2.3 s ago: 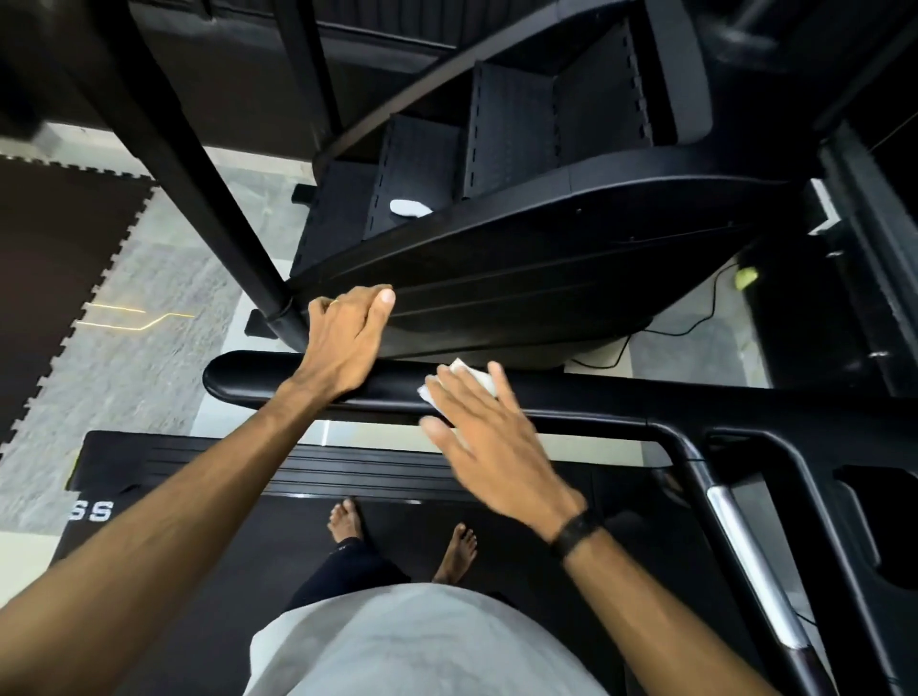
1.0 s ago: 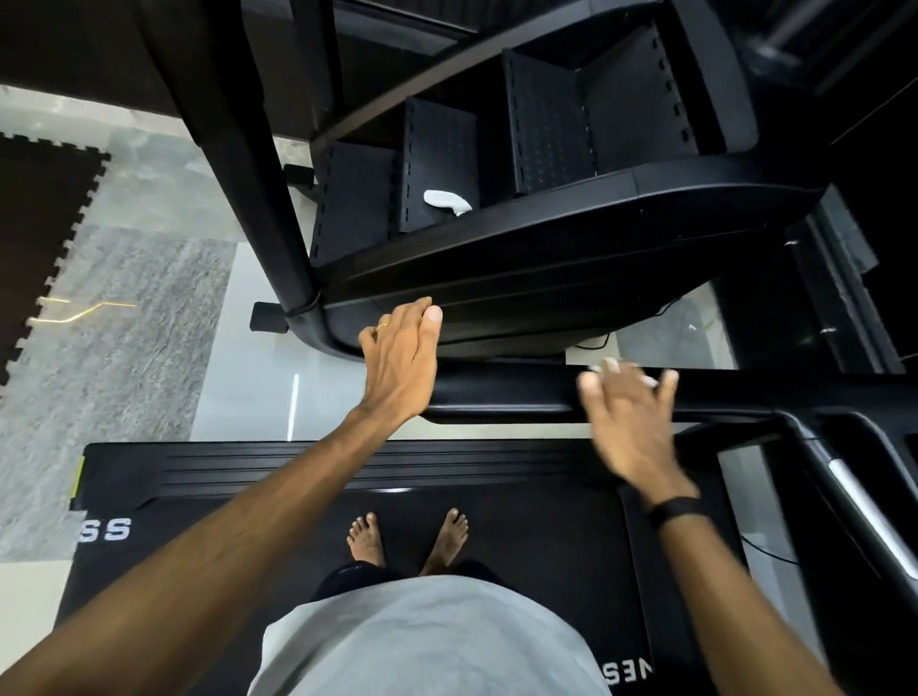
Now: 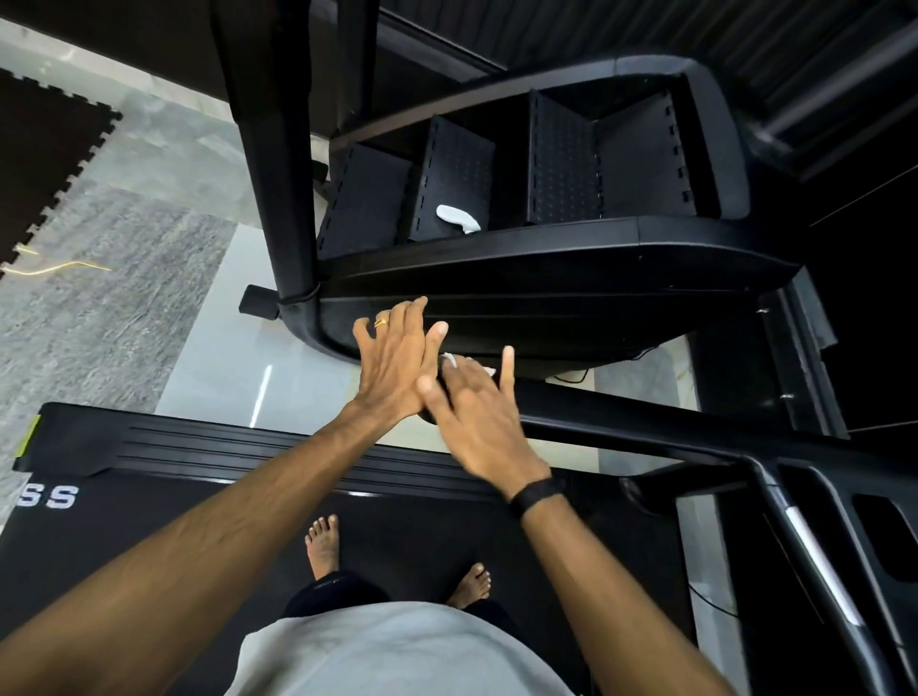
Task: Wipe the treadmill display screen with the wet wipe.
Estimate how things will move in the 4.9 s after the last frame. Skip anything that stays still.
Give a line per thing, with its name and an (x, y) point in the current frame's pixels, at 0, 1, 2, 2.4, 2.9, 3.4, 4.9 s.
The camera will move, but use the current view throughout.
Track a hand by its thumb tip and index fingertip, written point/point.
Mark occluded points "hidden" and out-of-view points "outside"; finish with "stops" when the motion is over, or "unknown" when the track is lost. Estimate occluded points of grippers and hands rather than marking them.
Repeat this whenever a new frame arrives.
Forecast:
white wet wipe: (462, 364) (707, 447) (418, 399) (286, 451) outside outside outside
left hand: (437, 322)/(419, 304) (562, 374)/(534, 345) (389, 446)/(350, 417) (244, 541)/(198, 514) outside outside outside
right hand: (432, 384)/(444, 365) (722, 480)/(717, 429) (438, 410)/(417, 404) (284, 455)/(281, 461) outside outside outside

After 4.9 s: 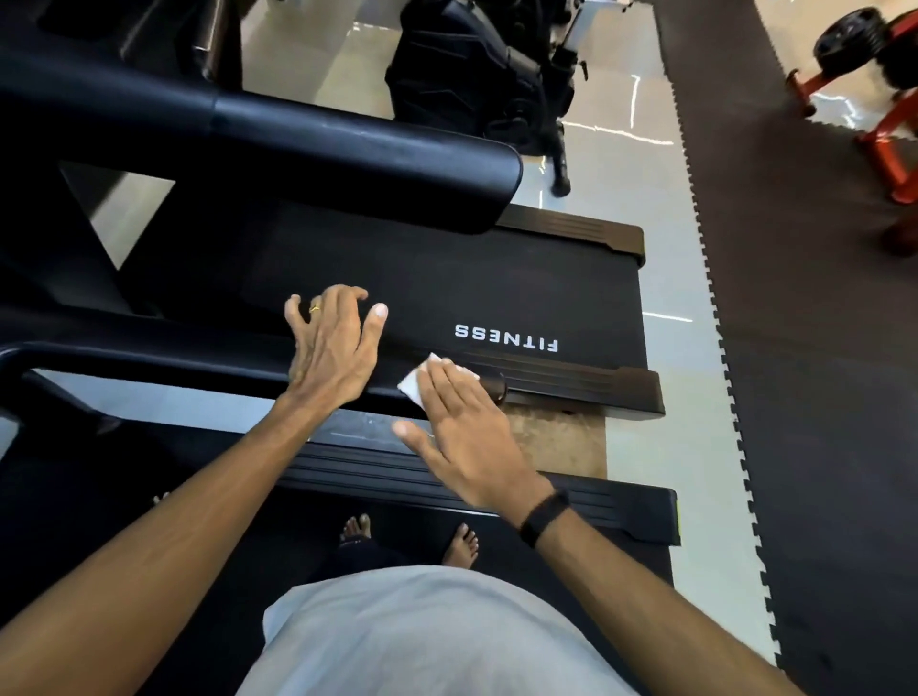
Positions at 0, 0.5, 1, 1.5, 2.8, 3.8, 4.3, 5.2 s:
white wet wipe: (420, 380) (398, 368) (393, 366) hidden (458, 368) (442, 368) (403, 358) (452, 364)
left hand: (374, 307)/(357, 303) (382, 311)/(367, 310) (361, 310)/(348, 313) (360, 309)/(349, 315) (447, 312)/(442, 324) (420, 314)/(425, 334) (361, 301)/(372, 327) (367, 308)/(365, 323)
right hand: (400, 424)/(426, 374) (388, 396)/(420, 373) (372, 383)/(407, 378) (392, 337)/(429, 385) (444, 382)/(476, 382) (419, 368)/(470, 364) (367, 360)/(424, 357) (424, 366)/(472, 381)

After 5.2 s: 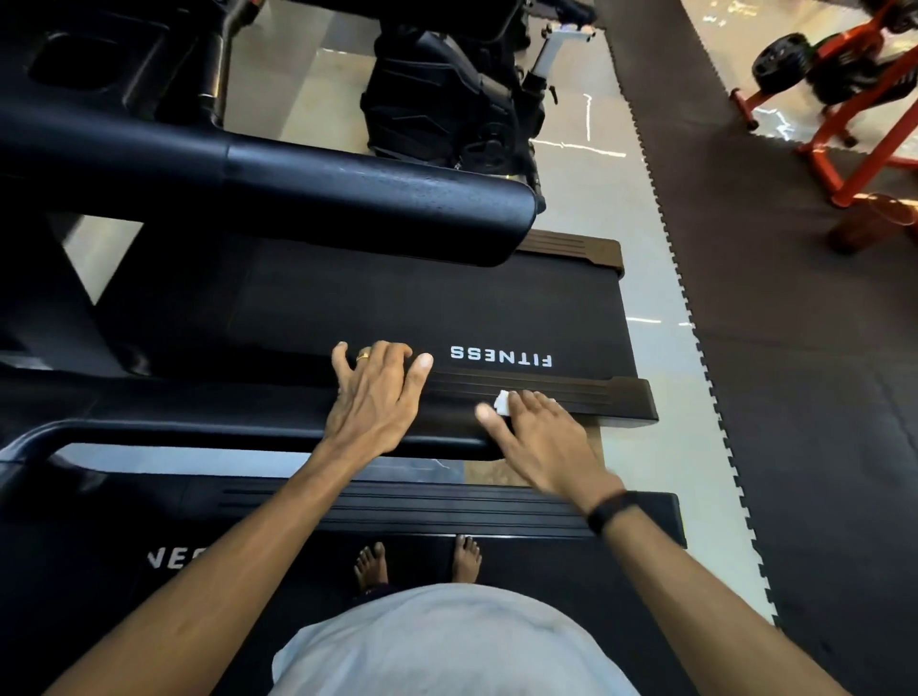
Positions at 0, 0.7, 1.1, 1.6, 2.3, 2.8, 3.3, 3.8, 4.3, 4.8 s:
white wet wipe: (503, 403) (480, 402) (465, 402) (485, 412) (463, 412) (401, 427) (332, 433) (342, 396) hidden hidden
left hand: (421, 356)/(408, 367) (401, 342)/(387, 363) (383, 334)/(381, 354) (364, 350)/(365, 352) (317, 362)/(315, 371) (314, 362)/(312, 371) (303, 358)/(307, 371) (299, 356)/(304, 370) (294, 351)/(303, 367) (290, 350)/(302, 363)
right hand: (484, 411)/(517, 417) (425, 361)/(447, 386) (452, 405)/(466, 408) (500, 415)/(487, 397) (430, 420)/(467, 418) (375, 462)/(422, 414) (315, 483)/(367, 424) (308, 412)/(374, 398) (377, 353)/(421, 377) (389, 387)/(432, 409)

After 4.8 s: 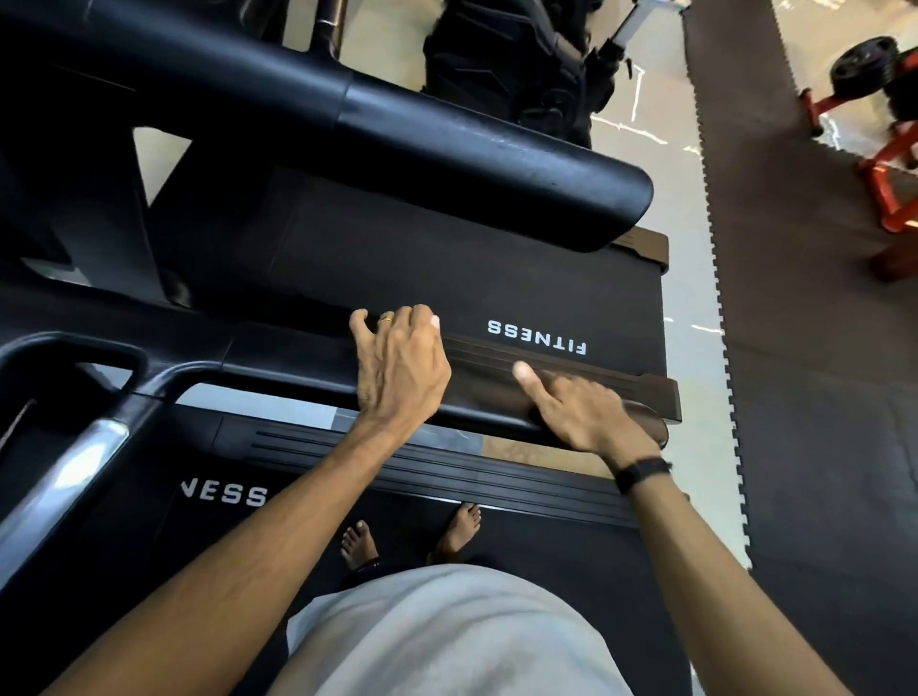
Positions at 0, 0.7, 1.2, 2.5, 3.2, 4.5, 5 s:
white wet wipe: hidden (445, 364) hidden hidden (381, 369) (364, 390) (348, 378)
left hand: (425, 319)/(425, 333) (354, 308)/(348, 317) (357, 303)/(344, 314) (340, 294)/(339, 318) (331, 291)/(336, 319) (256, 269)/(251, 291) (254, 263)/(249, 289)
right hand: (518, 370)/(537, 394) (408, 398)/(459, 368) (429, 344)/(469, 375) (365, 333)/(397, 358) (367, 340)/(371, 358) (341, 442)/(398, 376) (321, 440)/(365, 366)

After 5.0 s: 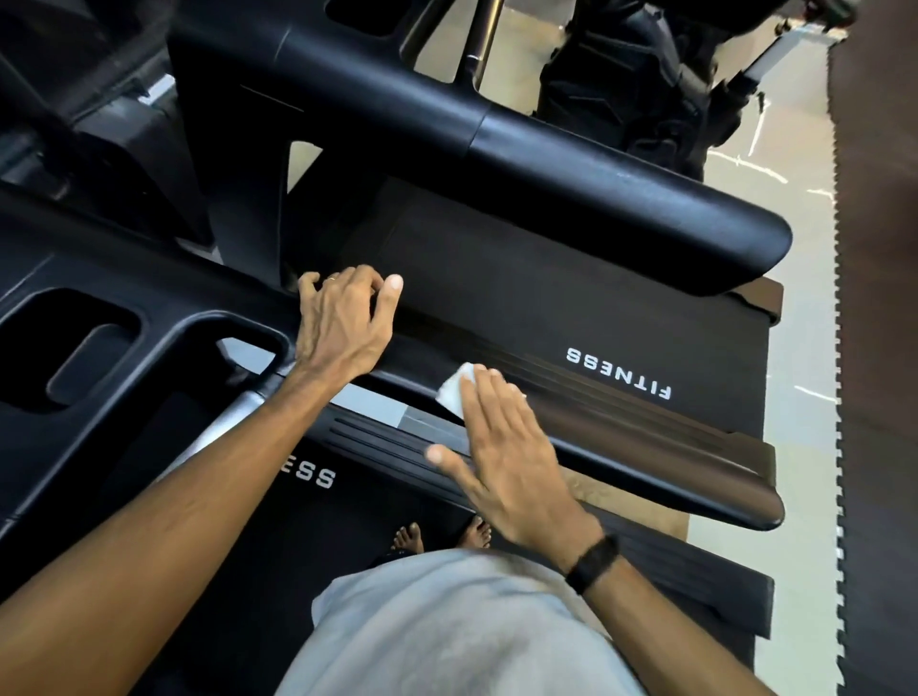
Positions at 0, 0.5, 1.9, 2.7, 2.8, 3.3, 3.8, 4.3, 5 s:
white wet wipe: (458, 390) (471, 359) hidden (408, 338) (410, 361) (386, 351) (375, 334) (372, 326) (341, 336)
left hand: (391, 271)/(377, 293) (402, 278)/(383, 299) (411, 280)/(404, 310) (385, 262)/(396, 300) (376, 258)/(396, 297) (351, 238)/(390, 271) (341, 249)/(349, 274) (325, 239)/(335, 274) (314, 235)/(326, 271)
right hand: (430, 446)/(471, 381) (454, 376)/(483, 370) (480, 325)/(503, 369) (381, 352)/(429, 341) (379, 407)/(426, 351) (349, 409)/(417, 357) (332, 368)/(407, 331) (327, 353)/(396, 320) (296, 395)/(364, 334)

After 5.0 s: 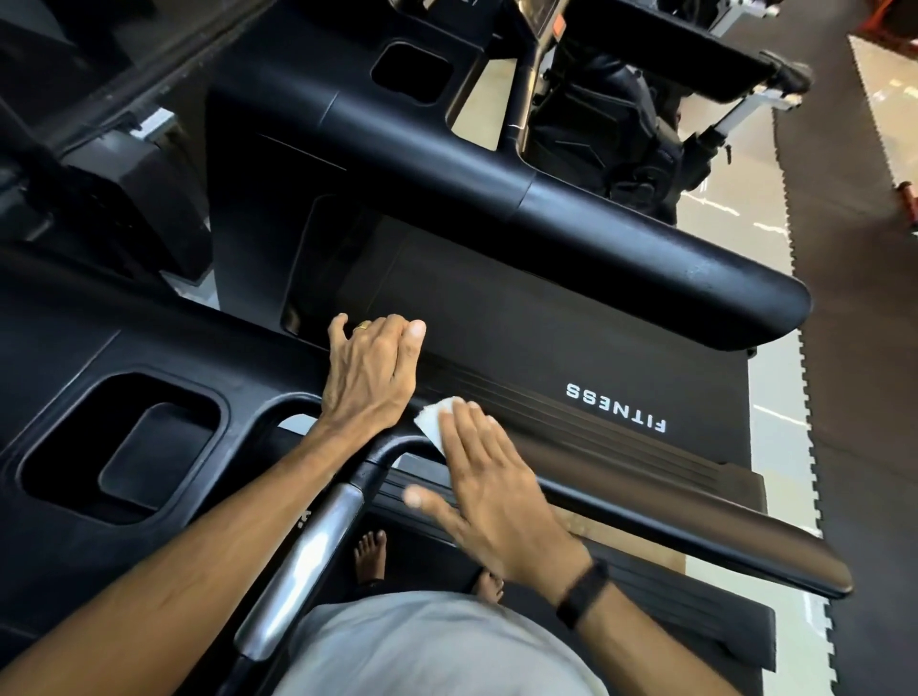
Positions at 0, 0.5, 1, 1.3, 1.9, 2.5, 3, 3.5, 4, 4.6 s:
white wet wipe: (436, 420) (421, 385) (447, 401) (462, 411) (458, 415) (431, 391) (400, 403) (444, 415) (455, 421) (491, 432)
left hand: (408, 318)/(407, 347) (391, 310)/(396, 338) (386, 306)/(392, 339) (380, 303)/(390, 338) (375, 304)/(391, 333) (382, 301)/(398, 335) (367, 293)/(398, 328) (400, 306)/(406, 342) (456, 345)/(443, 370) (463, 350)/(443, 368)
right hand: (408, 492)/(448, 413) (408, 405)/(439, 392) (411, 356)/(427, 379) (450, 443)/(468, 396) (434, 474)/(466, 398) (407, 452)/(437, 375) (393, 495)/(407, 399) (427, 468)/(463, 405) (439, 464)/(476, 412) (470, 472)/(514, 426)

